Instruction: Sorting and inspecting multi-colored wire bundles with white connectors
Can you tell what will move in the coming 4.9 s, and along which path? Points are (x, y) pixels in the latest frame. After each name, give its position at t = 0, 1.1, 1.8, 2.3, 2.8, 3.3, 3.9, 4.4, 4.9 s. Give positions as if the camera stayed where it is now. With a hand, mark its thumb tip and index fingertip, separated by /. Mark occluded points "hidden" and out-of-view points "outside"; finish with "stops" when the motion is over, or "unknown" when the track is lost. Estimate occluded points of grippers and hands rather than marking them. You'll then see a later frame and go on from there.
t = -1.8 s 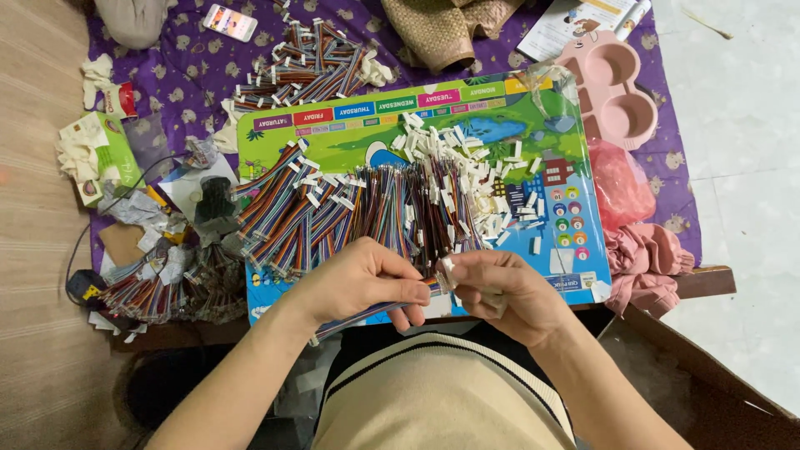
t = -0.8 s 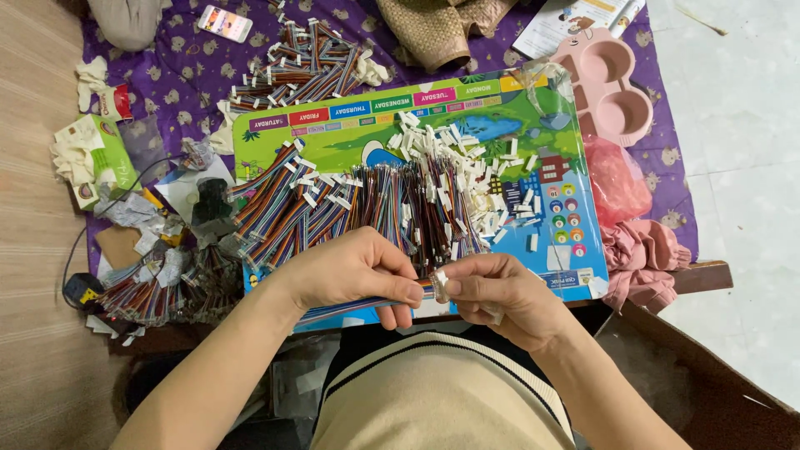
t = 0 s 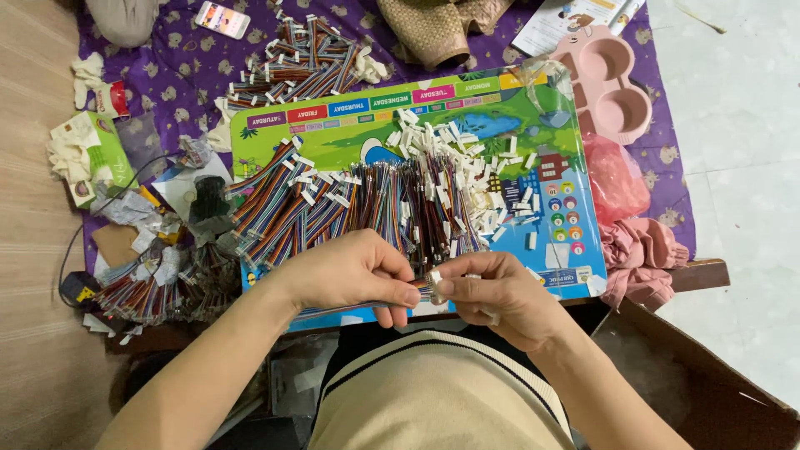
multicolored ribbon cable: (360, 305) (363, 317) (366, 318) (371, 316) (405, 297) (410, 292) hidden hidden hidden
handful of white connectors: (474, 278) (479, 289) (483, 290) (480, 299) (482, 292) (476, 293) (503, 278) hidden hidden
left hand: (412, 302)/(419, 308) (417, 318)/(426, 322) (421, 306)/(427, 315) (410, 305)/(417, 325) (418, 306)/(416, 327) (424, 293)/(418, 313) (364, 253)/(360, 241) (377, 267)/(371, 275) (435, 279)/(439, 286)
right hand: (443, 290)/(433, 275) (445, 307)/(439, 292) (442, 297)/(438, 290) (441, 308)/(439, 300) (445, 297)/(441, 288) (437, 293)/(435, 286) (491, 236)/(475, 245) (420, 279)/(420, 305) (420, 296)/(425, 312)

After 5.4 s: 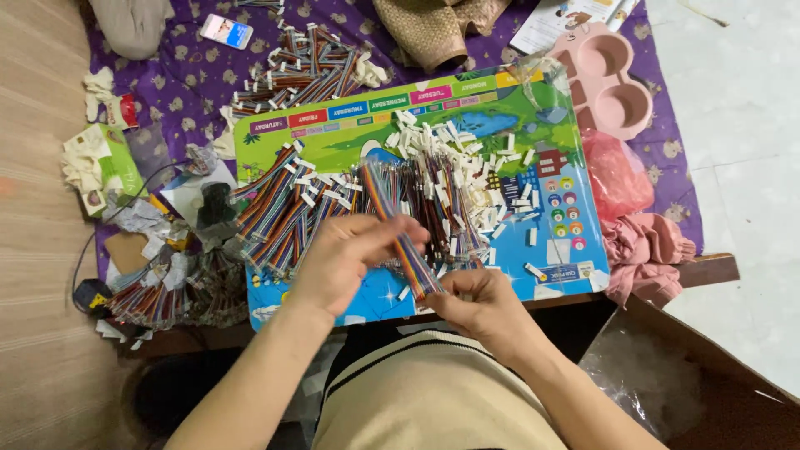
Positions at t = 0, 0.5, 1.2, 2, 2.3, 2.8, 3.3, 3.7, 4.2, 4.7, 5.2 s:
multicolored ribbon cable: (400, 235) (410, 273) (417, 296) (412, 297) (413, 293) (410, 290) (399, 295) (403, 281) (395, 284) (391, 314) (363, 319)
handful of white connectors: hidden hidden hidden hidden hidden hidden hidden (480, 275) (466, 258) (466, 279) (480, 302)
left hand: (404, 218)/(419, 230) (431, 218)/(434, 242) (443, 251)/(426, 284) (442, 260)/(428, 288) (452, 258)/(447, 279) (449, 253)/(439, 278) (442, 252)/(437, 268) (435, 242)/(437, 259) (425, 248)/(432, 259) (434, 291)/(437, 299) (422, 308)/(422, 315)
right hand: (427, 297)/(437, 314) (445, 234)/(449, 277) (450, 227)/(435, 237) (443, 235)/(422, 243) (437, 232)/(428, 240) (432, 223)/(417, 233) (435, 235)/(424, 236) (474, 196)/(431, 207) (445, 245)/(432, 227) (443, 289)/(429, 269) (453, 291)/(440, 278)

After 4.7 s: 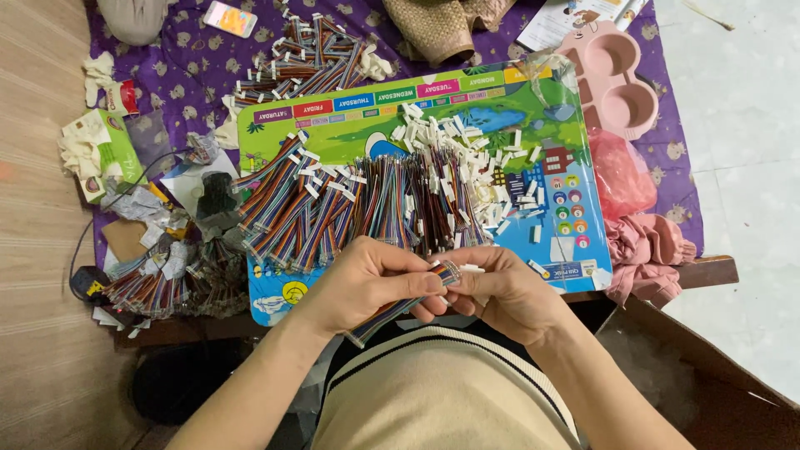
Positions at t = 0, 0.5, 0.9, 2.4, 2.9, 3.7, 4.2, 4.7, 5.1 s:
multicolored ribbon cable: (398, 307) (371, 312) (370, 312) (396, 316) (396, 315) (397, 316) (394, 315) (382, 298) (351, 299)
handful of white connectors: (472, 275) (487, 298) (485, 281) hidden hidden hidden (473, 302) (477, 288) (500, 283)
left hand: (443, 285)/(445, 293) (431, 302)/(430, 310) (423, 299)/(427, 307) (443, 290)/(440, 302) (444, 283)/(437, 305) (437, 282)/(439, 301) (434, 283)/(440, 297) (413, 268)/(417, 281) (384, 267)/(391, 279)
right hand: (449, 284)/(435, 264) (460, 286)/(446, 273) (455, 295)/(447, 282) (450, 262)/(449, 279) (458, 259)/(437, 252) (449, 264)/(471, 311) (462, 265)/(425, 263) (481, 268)/(443, 244) (498, 263)/(475, 254)

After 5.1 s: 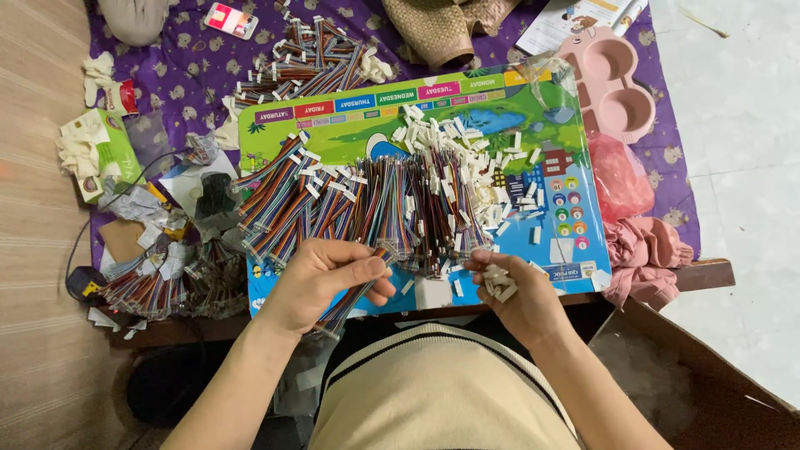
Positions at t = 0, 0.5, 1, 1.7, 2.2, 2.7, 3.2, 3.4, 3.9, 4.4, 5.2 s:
multicolored ribbon cable: (351, 296) (366, 312) (405, 322) (425, 318) (376, 327) (385, 311) (399, 304) (403, 296) (389, 286) (380, 279) (379, 300)
white plastic connector: hidden hidden hidden hidden (454, 305) (459, 297) (471, 289) (476, 283) (467, 273) (456, 265) (455, 268)
handful of white connectors: (499, 283) (491, 287) (482, 292) (496, 291) (500, 299) (506, 294) (511, 287) (515, 284) (505, 274) stops
left hand: (384, 264)/(391, 276) (405, 290)/(407, 299) (443, 303)/(445, 309) (459, 311)/(465, 320) (436, 320)/(433, 332) (442, 309)/(437, 324) (454, 305)/(448, 313) (456, 297)/(451, 308) (452, 290)/(444, 302) (443, 281)/(434, 295) (441, 290)/(433, 300)
right hand: (497, 263)/(474, 254) (458, 285)/(468, 291) (454, 294)/(447, 291) (470, 304)/(450, 270) (467, 309)/(457, 298) (469, 306)/(456, 292) (476, 298)/(467, 289) (479, 294)/(469, 288) (470, 288)/(462, 279) (462, 280)/(453, 274) (459, 280)/(456, 279)

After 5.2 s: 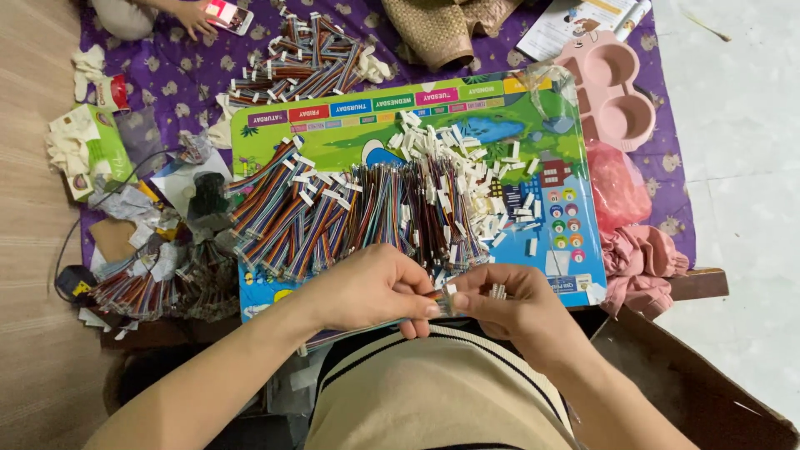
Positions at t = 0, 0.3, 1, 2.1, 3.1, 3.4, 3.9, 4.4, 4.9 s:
multicolored ribbon cable: (371, 328) (366, 337) (400, 265) (424, 203) (304, 192) (294, 195) stops
white plastic connector: (450, 295) (440, 294) (433, 262) (441, 233) (348, 196) (342, 197) stops
handful of white connectors: (498, 291) (487, 291) (476, 274) (484, 257) (501, 246) (477, 263) (470, 267) (461, 273) (468, 272)
left hand: (436, 312)/(427, 323) (438, 312)/(427, 324) (428, 280)/(408, 304) (428, 267)/(424, 257) (343, 199)/(339, 194) (398, 255)/(372, 245) (433, 262)/(428, 269) (432, 216)/(442, 231) (447, 251)/(456, 266)
right hand: (454, 301)/(451, 299) (445, 299)/(447, 296) (430, 279)/(432, 280) (446, 255)/(443, 255) (493, 200)/(470, 217) (464, 228)/(450, 231) (423, 269)/(426, 282) (421, 278)/(434, 295) (429, 275)/(446, 292)

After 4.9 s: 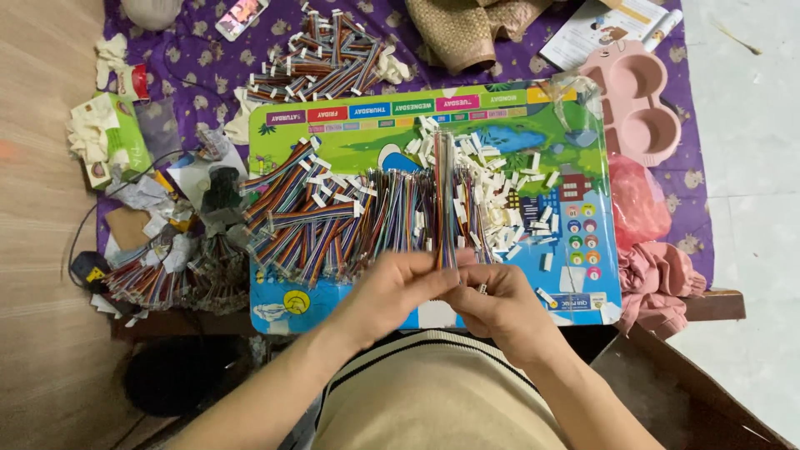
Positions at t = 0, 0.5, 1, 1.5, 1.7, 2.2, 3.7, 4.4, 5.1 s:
multicolored ribbon cable: (446, 206) (413, 239) (426, 307) (424, 305) (408, 306) (421, 288) (386, 311) (378, 314) (373, 311)
left hand: (463, 270)/(471, 286) (406, 200)/(422, 209) (473, 281)/(467, 285) (470, 272)/(469, 278) (473, 252)/(470, 268) (458, 245)/(460, 266) (447, 304)/(443, 313) (442, 311)/(440, 322) (439, 305)/(431, 320)
right hand: (441, 291)/(458, 309) (428, 311)/(433, 324) (471, 230)/(476, 281) (471, 231)/(451, 256) (470, 220)/(456, 238) (474, 219)/(493, 291) (473, 291)/(459, 275) (464, 295)/(452, 277) (463, 301)/(449, 284)

